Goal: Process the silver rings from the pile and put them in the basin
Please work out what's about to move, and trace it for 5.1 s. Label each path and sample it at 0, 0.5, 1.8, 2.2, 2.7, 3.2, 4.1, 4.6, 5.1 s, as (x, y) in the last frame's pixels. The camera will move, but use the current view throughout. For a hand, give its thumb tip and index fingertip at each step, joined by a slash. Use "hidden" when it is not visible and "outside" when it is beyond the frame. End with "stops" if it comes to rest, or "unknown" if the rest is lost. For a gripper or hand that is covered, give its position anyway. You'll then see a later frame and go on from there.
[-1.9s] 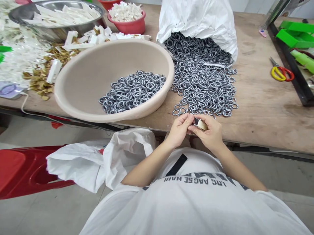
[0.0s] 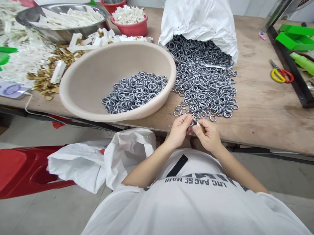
small blade with cream handle: (197, 123) (197, 124) (205, 125) (203, 123) (204, 121) (196, 125) (200, 123) (209, 114) (211, 118)
bunch of silver rings: (191, 123) (192, 123) (195, 123) (195, 123) (192, 122) (191, 123) (178, 122) (179, 123) (197, 122)
left hand: (193, 115)/(190, 124) (193, 116)/(191, 124) (195, 117)/(193, 125) (195, 118)/(194, 125) (194, 116)/(192, 125) (194, 117)/(192, 127) (177, 115)/(182, 118) (184, 112)/(185, 115) (200, 120)/(199, 127)
right hand: (193, 127)/(195, 129) (193, 128)/(195, 131) (197, 128)/(200, 122) (193, 125)/(196, 121) (200, 124)/(200, 124) (196, 125)/(199, 130) (198, 125)/(198, 123) (202, 115)/(203, 116) (203, 116)/(202, 117)

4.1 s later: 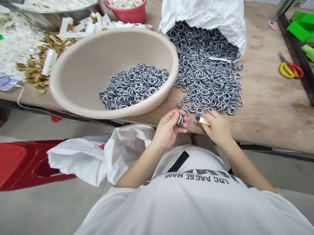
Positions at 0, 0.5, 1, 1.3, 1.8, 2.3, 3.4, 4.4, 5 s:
small blade with cream handle: (202, 120) (212, 111) (216, 116) (211, 120) (203, 122) (204, 118) hidden (199, 126) (218, 114)
bunch of silver rings: (180, 119) (182, 121) (200, 120) (202, 121) (198, 122) (193, 125) (198, 126) (195, 123) (193, 128)
left hand: (180, 112)/(184, 115) (186, 109)/(187, 112) (204, 118)/(203, 125) (205, 118)/(200, 126) (202, 115)/(196, 124) (198, 118)/(197, 124) (200, 118)/(200, 124) (198, 113)/(194, 125) (199, 118)/(196, 128)
right hand: (200, 122)/(201, 120) (205, 112)/(206, 113) (207, 114)/(205, 115) (202, 123)/(200, 117) (202, 126)/(203, 130) (202, 118)/(203, 117) unknown

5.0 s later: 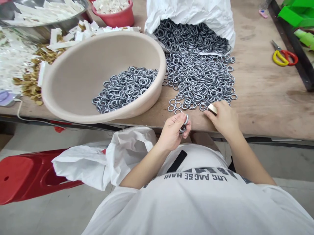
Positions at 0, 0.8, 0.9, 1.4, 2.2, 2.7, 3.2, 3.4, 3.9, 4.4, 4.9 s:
small blade with cream handle: (212, 109) (208, 117) (206, 117) (209, 115) (203, 114) (194, 108) (210, 103) (209, 106) (209, 104) (207, 105) (204, 107)
bunch of silver rings: (184, 124) (196, 121) (196, 121) (197, 126) (192, 131) (170, 122) (185, 113) (192, 114) (196, 112) (195, 114) (193, 115)
left hand: (189, 114)/(188, 124) (200, 115)/(198, 119) (200, 115)/(198, 120) (200, 115)/(197, 126) (196, 118)/(193, 131) (173, 109)/(171, 119) (190, 102)/(189, 108) (197, 102)/(194, 110) (205, 106)/(199, 113) (202, 105)/(200, 112) (199, 105)/(198, 112)
right hand: (206, 110)/(210, 109) (201, 116)/(201, 117) (200, 118)/(198, 115) (202, 115)/(201, 118) (201, 119)/(204, 126) (192, 111)/(193, 107) (205, 100)/(204, 104) (202, 102)/(201, 106) (204, 101)/(201, 106) (200, 105)/(201, 105) (197, 108)/(199, 104)

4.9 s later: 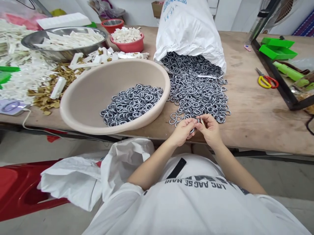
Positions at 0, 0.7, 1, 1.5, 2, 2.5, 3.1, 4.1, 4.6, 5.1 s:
small blade with cream handle: (202, 122) (198, 126) (200, 122) (204, 120) (202, 123) (204, 122) (206, 121) (208, 119) (210, 108) (213, 96)
bunch of silver rings: (192, 129) (190, 130) (191, 128) (192, 130) (191, 133) (190, 135) (186, 132) hidden hidden hidden
left hand: (198, 120)/(197, 126) (196, 120)/(193, 126) (197, 121)/(193, 127) (198, 123)/(195, 126) (197, 123)/(193, 126) (197, 126)/(193, 127) (194, 126)/(189, 128) (195, 93)/(196, 89) (207, 96)/(206, 97) (204, 98)/(203, 102)
right hand: (196, 123)/(198, 119) (197, 129)/(197, 132) (200, 124)/(198, 129) (199, 121)/(201, 125) (197, 122)/(199, 125) (201, 119)/(203, 125) (201, 121)/(204, 127) (204, 119)/(201, 123) unknown

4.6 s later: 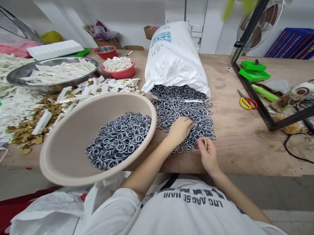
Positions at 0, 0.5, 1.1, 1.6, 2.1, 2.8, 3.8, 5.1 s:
small blade with cream handle: (196, 140) (197, 129) (190, 130) (188, 129) (191, 121) (188, 126) (178, 131) (188, 128)
bunch of silver rings: hidden (188, 136) (185, 133) (183, 131) (175, 129) (179, 132) (174, 131) (175, 128)
left hand: (193, 126)/(193, 125) (188, 134)/(189, 135) (185, 133)/(186, 135) (183, 136)/(184, 137) (176, 127)/(177, 132) (178, 128)/(179, 136) (176, 126)/(175, 134) (179, 129)/(179, 130)

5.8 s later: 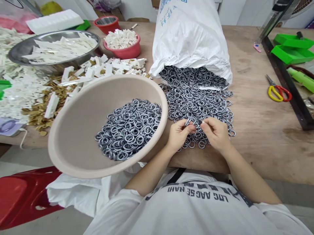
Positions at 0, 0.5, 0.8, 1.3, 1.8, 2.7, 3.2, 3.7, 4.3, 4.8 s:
small blade with cream handle: (202, 122) (198, 126) (209, 114) (204, 109) (206, 121) (198, 125) (207, 111) (196, 108) (203, 120) (200, 121)
bunch of silver rings: (190, 122) (189, 123) (194, 127) (177, 118) (191, 123) (189, 123) (185, 120) (180, 125) (186, 119) (191, 123)
left hand: (195, 125)/(193, 126) (195, 126)/(193, 129) (197, 130)/(196, 132) (186, 118)/(186, 119) (199, 128)/(196, 127) (196, 127)/(194, 127) (192, 123)/(191, 124) (181, 115)/(180, 125) (193, 122)/(192, 123) (197, 127)/(194, 130)
right hand: (200, 123)/(199, 125) (197, 128)/(196, 131) (205, 115)/(205, 121) (198, 110)/(199, 113) (198, 122)/(197, 118) (198, 128)/(199, 131) (202, 113)/(204, 117) (194, 111)/(197, 109) (195, 120)/(196, 121) (194, 122)/(195, 122)

